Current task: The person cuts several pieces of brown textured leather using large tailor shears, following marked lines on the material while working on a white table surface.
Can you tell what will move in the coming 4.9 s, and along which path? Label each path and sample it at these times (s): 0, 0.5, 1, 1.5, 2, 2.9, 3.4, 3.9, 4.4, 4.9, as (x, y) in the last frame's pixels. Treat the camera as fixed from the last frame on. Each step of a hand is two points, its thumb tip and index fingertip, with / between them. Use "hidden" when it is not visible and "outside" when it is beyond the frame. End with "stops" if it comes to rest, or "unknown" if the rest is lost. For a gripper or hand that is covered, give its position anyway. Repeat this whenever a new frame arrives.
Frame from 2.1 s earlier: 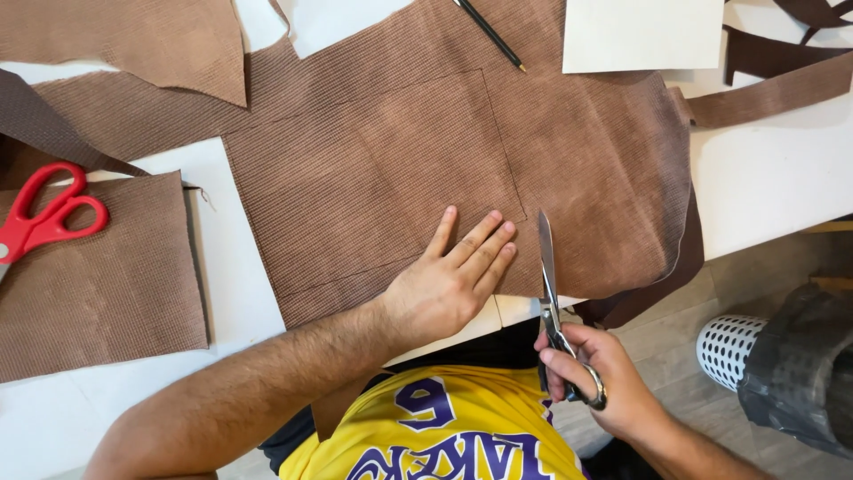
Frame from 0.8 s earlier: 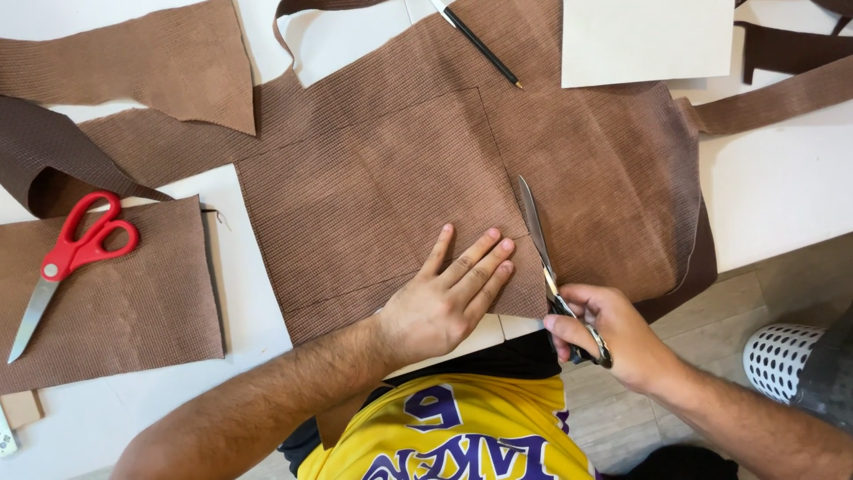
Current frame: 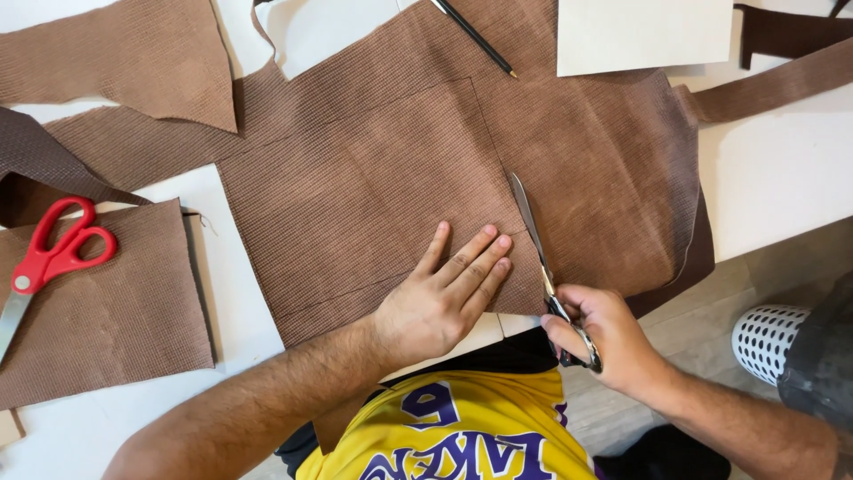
metal tailor shears with black handles: (548, 280) (545, 265) (545, 265) (537, 242) (535, 238) (530, 217) (529, 213) (528, 223) (519, 190) (518, 197)
left hand: (485, 291)/(509, 262) (479, 296)/(507, 261) (480, 296)/(508, 261) (479, 298)/(507, 262) (478, 298)/(506, 260) (479, 301)/(507, 261) (450, 254)/(441, 155) (445, 257)/(435, 161) (444, 256)/(425, 153) (445, 255)/(420, 151)
right hand: (541, 322)/(548, 332) (535, 295)/(535, 309) (529, 301)/(539, 318) (524, 271)/(526, 287) (523, 269)/(524, 285) (511, 250)/(523, 267) (514, 253)/(517, 269) (512, 260)/(522, 275) (515, 237)/(520, 251) (505, 236)/(521, 258)

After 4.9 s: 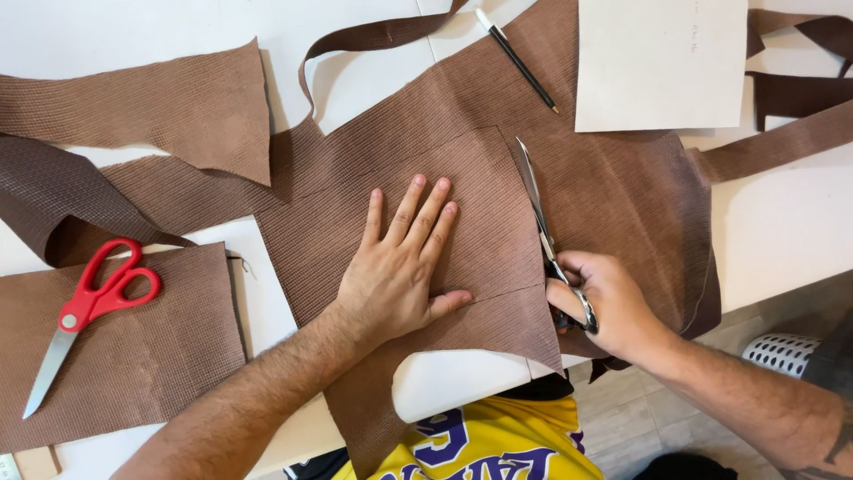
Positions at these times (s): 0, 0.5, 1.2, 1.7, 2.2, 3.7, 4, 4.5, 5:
metal tailor shears with black handles: (546, 245) (544, 236) (542, 230) (537, 209) (537, 217) (527, 181) (526, 180) (524, 171) (609, 287)
right hand: (535, 283)/(549, 303) (533, 276)/(529, 280) (528, 267)/(540, 286) (529, 247)/(534, 263) (522, 255)/(531, 268) (518, 215)/(523, 234) (513, 217)/(520, 230) (511, 204)/(522, 223) (609, 342)/(591, 320)

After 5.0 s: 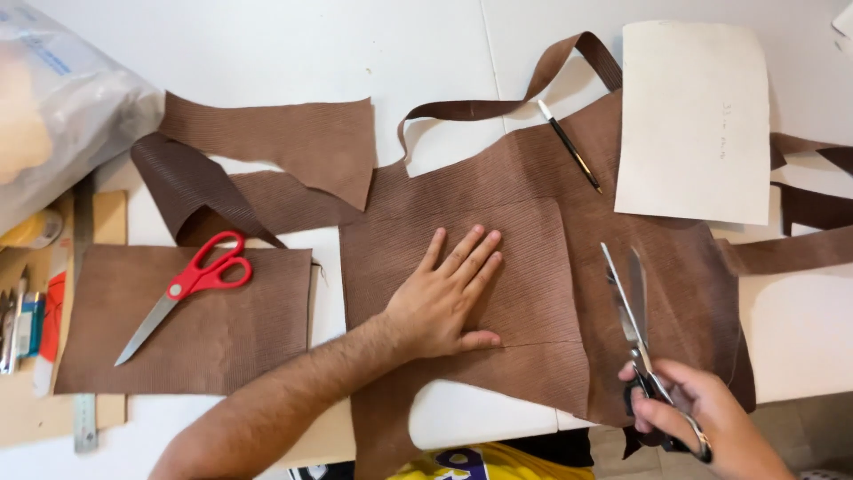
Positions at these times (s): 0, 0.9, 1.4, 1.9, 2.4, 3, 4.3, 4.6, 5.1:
metal tailor shears with black handles: (637, 349) (641, 373) (582, 357) (585, 358) (609, 362) (576, 359) (568, 366) (574, 367) (557, 365)
large brown leather sheet with marked lines: (456, 277) (426, 300) (415, 297) (413, 301) (412, 301) (408, 301) (404, 307) (402, 308) (396, 310)
left hand: (504, 345)/(501, 252) (488, 470)/(486, 435) (524, 407)/(529, 380) (521, 410)/(526, 384) (525, 399)/(527, 385) (525, 398)/(523, 389) (511, 415)/(509, 409) (507, 415)/(505, 408) (484, 424)/(485, 413)
right hand: (634, 401)/(617, 380) (676, 420)/(658, 404) (613, 395)/(607, 384) (618, 391)/(616, 382) (636, 387)/(650, 378) (608, 388)/(600, 380) (591, 392)/(610, 381) (612, 381)/(632, 373) (584, 396)/(582, 395)

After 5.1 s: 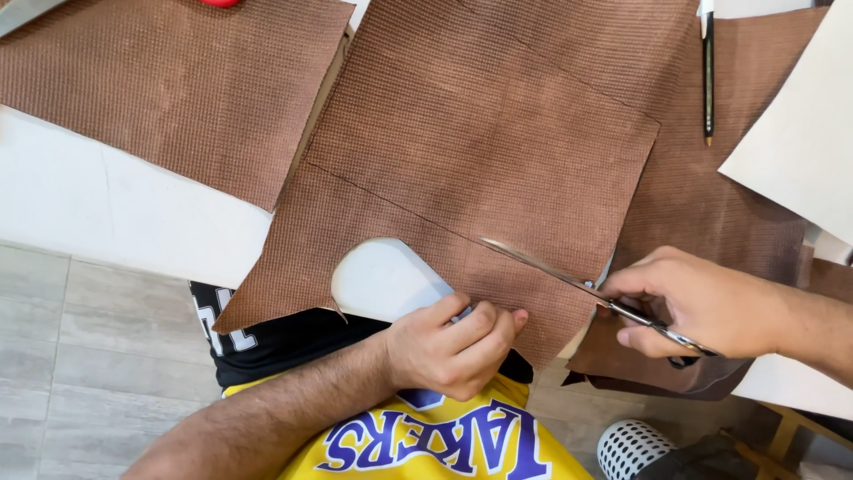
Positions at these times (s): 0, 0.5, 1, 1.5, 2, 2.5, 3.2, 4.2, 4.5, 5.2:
metal tailor shears with black handles: (596, 293) (593, 295) (577, 289) (573, 290) (567, 295) (567, 294) (576, 305) (550, 295) (552, 296) (529, 286)
large brown leather sheet with marked lines: (480, 144) (475, 146) (477, 150) (478, 150) (476, 156) (475, 155) (477, 159) (477, 162) stops
left hand: (518, 328)/(522, 315) (516, 325)/(518, 314) (513, 334)/(516, 321) (513, 338)/(514, 326) (518, 341)/(517, 331) (518, 329)/(509, 329) (512, 337)/(508, 329) (499, 364)/(493, 357) (498, 368)/(490, 358) (492, 379)/(491, 362)
right hand: (614, 335)/(608, 333) (615, 331)/(650, 330) (598, 336)/(622, 329) (597, 342)/(646, 327) (591, 347)/(627, 334) (591, 333)/(612, 331) (606, 347)/(613, 343) (582, 331)/(591, 330) (590, 331)/(603, 328) (566, 320)/(573, 320)

